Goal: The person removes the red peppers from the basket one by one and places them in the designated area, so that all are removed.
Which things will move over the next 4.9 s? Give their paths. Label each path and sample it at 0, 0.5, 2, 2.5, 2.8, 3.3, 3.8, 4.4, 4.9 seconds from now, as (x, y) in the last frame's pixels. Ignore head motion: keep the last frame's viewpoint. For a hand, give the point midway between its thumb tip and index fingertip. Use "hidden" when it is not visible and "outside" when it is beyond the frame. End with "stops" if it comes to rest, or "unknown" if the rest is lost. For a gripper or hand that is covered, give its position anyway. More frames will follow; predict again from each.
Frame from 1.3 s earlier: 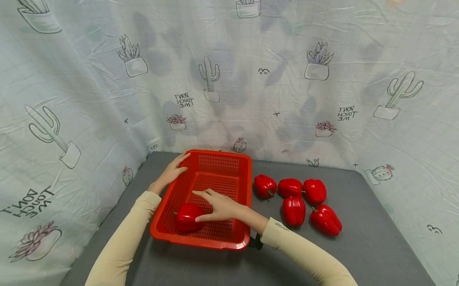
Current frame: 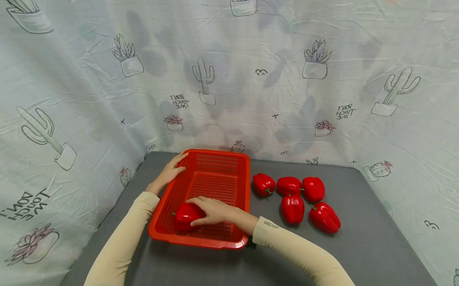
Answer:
red bell pepper: (189, 217) (189, 216) (206, 195) (215, 185) (221, 183) (232, 183) (246, 182) (261, 186) (266, 191)
right hand: (185, 215) (187, 215) (205, 193) (217, 185) (222, 182) (234, 182) (248, 181) (264, 186) (269, 192)

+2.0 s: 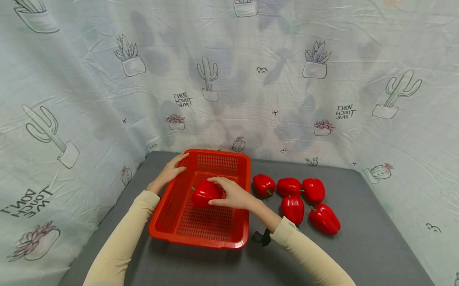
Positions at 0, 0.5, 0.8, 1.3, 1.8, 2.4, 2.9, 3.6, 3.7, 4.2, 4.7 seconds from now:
red bell pepper: (207, 195) (216, 185) (221, 183) (232, 183) (246, 182) (261, 186) (266, 192) (265, 200) (264, 202) (262, 206) (262, 206)
right hand: (205, 193) (217, 185) (223, 182) (234, 182) (248, 182) (263, 186) (269, 192) (265, 202) (264, 203) (261, 207) (261, 207)

